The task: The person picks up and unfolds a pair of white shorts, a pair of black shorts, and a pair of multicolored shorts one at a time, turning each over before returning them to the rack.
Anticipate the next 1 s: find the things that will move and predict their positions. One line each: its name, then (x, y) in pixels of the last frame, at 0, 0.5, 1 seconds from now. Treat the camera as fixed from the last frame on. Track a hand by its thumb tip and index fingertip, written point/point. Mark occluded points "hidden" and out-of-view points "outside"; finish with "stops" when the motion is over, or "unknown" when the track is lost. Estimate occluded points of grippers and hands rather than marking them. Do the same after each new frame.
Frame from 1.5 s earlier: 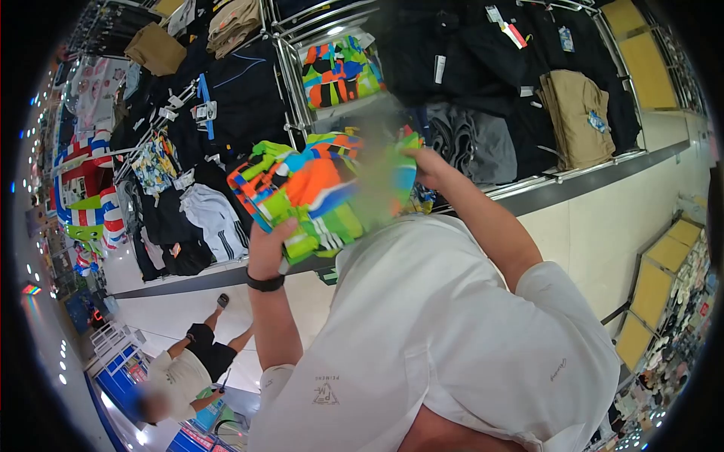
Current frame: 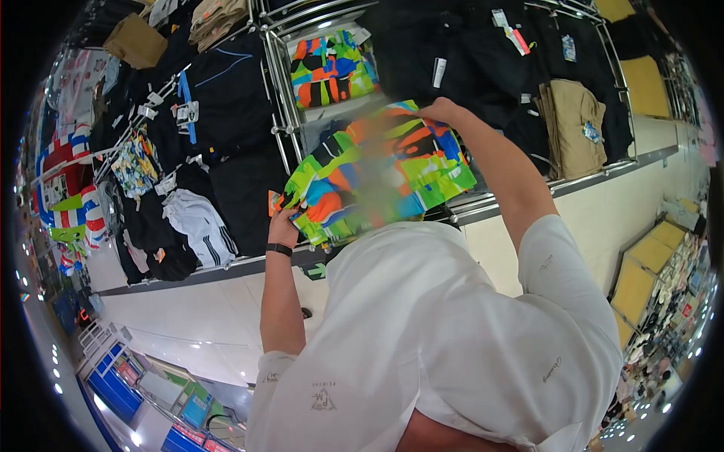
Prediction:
left hand: (295, 209)/(293, 194) (292, 188)/(294, 187) (298, 197)/(298, 190)
right hand: (415, 116)/(432, 114) (413, 106)/(414, 110) (416, 116)/(414, 113)

